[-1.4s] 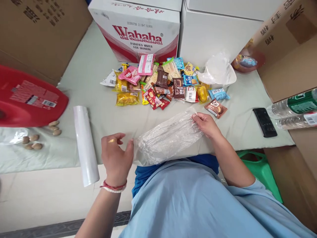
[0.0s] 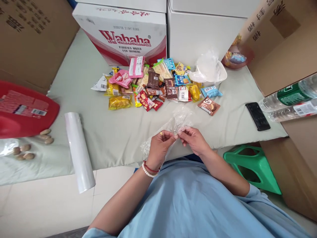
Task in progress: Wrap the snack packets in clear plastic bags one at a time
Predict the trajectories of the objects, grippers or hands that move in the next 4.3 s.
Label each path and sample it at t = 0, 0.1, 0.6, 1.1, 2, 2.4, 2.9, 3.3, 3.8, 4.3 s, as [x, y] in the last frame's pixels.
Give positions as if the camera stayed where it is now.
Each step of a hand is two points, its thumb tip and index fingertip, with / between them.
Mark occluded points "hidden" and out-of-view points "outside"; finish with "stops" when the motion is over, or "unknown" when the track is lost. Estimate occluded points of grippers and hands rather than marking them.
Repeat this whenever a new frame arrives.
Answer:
clear plastic bag: [173, 126] [173, 127] [171, 134] [171, 129] [173, 128] [176, 128] [173, 128] [173, 136] [174, 133] [167, 128]
left hand: [179, 135]/[174, 137] [177, 135]/[172, 137] [174, 135]/[173, 136] [173, 134]/[169, 136] [175, 130]/[172, 136] [175, 131]/[174, 134] [147, 133]/[144, 136] [152, 138]/[147, 141] [160, 142]/[159, 128] [135, 122]/[140, 130]
right hand: [176, 133]/[178, 136] [177, 132]/[179, 136] [172, 138]/[174, 135] [174, 135]/[176, 134] [172, 139]/[176, 137] [179, 132]/[181, 134] [192, 127]/[195, 129] [188, 123]/[185, 125] [176, 125]/[178, 126] [188, 122]/[189, 122]

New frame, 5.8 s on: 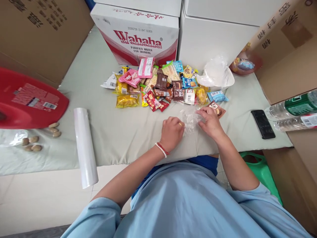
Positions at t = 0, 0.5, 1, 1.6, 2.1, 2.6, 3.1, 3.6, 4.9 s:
clear plastic bag: [190, 120] [175, 129] [167, 134] [170, 133] [167, 139] stops
brown snack packet: [217, 109] [217, 109] [217, 109] [217, 109] [214, 109] [191, 119] [161, 138] stops
light blue snack packet: [190, 83] [190, 83] [190, 83] [190, 83] [190, 83] [190, 83] [190, 83] [190, 83] [165, 137]
left hand: [185, 128]/[185, 126] [149, 115]/[150, 124] [145, 115]/[145, 122] [164, 135]/[166, 131] [158, 159]/[158, 134] [159, 163]/[159, 134] [160, 160]/[154, 130] [149, 145]/[145, 127] [150, 143]/[145, 127]
right hand: [199, 121]/[195, 113] [206, 122]/[199, 118] [184, 143]/[180, 144] [179, 155]/[175, 157] [211, 118]/[215, 107] [196, 122]/[193, 124] [167, 144]/[159, 135] [176, 124]/[172, 117] [167, 133]/[165, 126]

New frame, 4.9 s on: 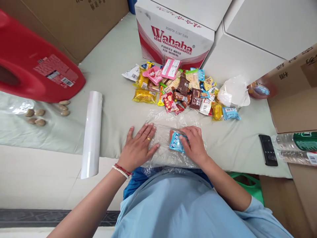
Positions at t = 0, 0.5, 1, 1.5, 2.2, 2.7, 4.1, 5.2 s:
clear plastic bag: [169, 142] [169, 142] [169, 142] [169, 142] [169, 142] [169, 142] [174, 131] [170, 144]
left hand: [158, 144]/[158, 127] [158, 144]/[158, 127] [158, 144]/[158, 128] [158, 144]/[158, 128] [158, 144]/[158, 127] [144, 156]/[156, 146] [176, 144]/[181, 140] [161, 138]/[155, 135]
right hand: [180, 138]/[178, 130] [178, 147]/[175, 133] [177, 147]/[177, 129] [176, 149]/[173, 132] [172, 149]/[170, 132] [193, 172]/[189, 153] [180, 119]/[182, 110] [179, 152]/[168, 146]

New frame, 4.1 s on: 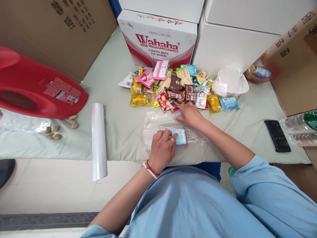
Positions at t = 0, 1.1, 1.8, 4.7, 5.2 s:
clear plastic bag: [173, 129] [171, 143] [176, 136] [261, 71] [261, 71]
light blue snack packet: [179, 137] [172, 139] [170, 135] [260, 73] [260, 73]
clear plastic bag: [219, 88] [219, 88] [219, 88] [219, 88] [208, 104]
left hand: [174, 141]/[178, 136] [160, 137]/[154, 135] [176, 145]/[181, 139] [154, 147]/[157, 137] [155, 143]/[157, 140]
right hand: [177, 116]/[178, 108] [179, 149]/[168, 144] [188, 134]/[188, 134] [237, 77]/[236, 76] [216, 98]/[216, 104]

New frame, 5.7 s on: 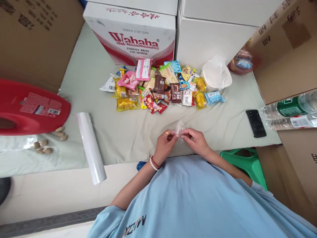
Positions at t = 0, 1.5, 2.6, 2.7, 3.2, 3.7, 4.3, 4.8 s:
clear plastic bag: [179, 131] [181, 139] [179, 134] [181, 134] [180, 137] [182, 141] [184, 131] [180, 125]
left hand: [180, 135]/[176, 136] [171, 136]/[169, 140] [180, 138]/[177, 133] [176, 133]/[176, 135] [166, 159]/[166, 164] [183, 129]/[181, 129] [177, 123]/[174, 126] [169, 121]/[165, 124]
right hand: [182, 136]/[181, 136] [188, 134]/[188, 134] [182, 132]/[184, 134] [186, 129]/[188, 131] [194, 124]/[196, 125] [185, 128]/[182, 124] [185, 131]/[179, 129] [190, 135]/[185, 133]

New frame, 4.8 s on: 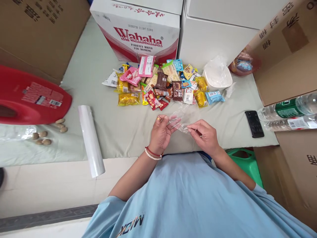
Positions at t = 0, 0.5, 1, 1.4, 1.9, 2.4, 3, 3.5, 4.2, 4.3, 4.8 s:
clear plastic bag: [180, 121] [178, 122] [176, 122] [173, 125] [174, 125] [169, 129] [167, 131] [168, 126] [172, 130] [175, 132] [175, 133]
left hand: [170, 116]/[166, 120] [171, 120]/[166, 124] [170, 122]/[167, 124] [163, 119]/[160, 123] [144, 110]/[142, 114] [144, 114]/[139, 116] [148, 122]/[149, 129] [147, 121]/[148, 128] [158, 129]/[159, 125] [162, 129]/[163, 125] [162, 138]/[160, 125]
right hand: [190, 130]/[185, 129] [174, 134]/[174, 129] [171, 127]/[172, 126] [178, 121]/[180, 122] [202, 109]/[204, 111] [179, 123]/[181, 123] [192, 119]/[194, 121] [189, 117]/[190, 116] [187, 132]/[191, 133] [189, 135]/[192, 137] [181, 105]/[182, 95]

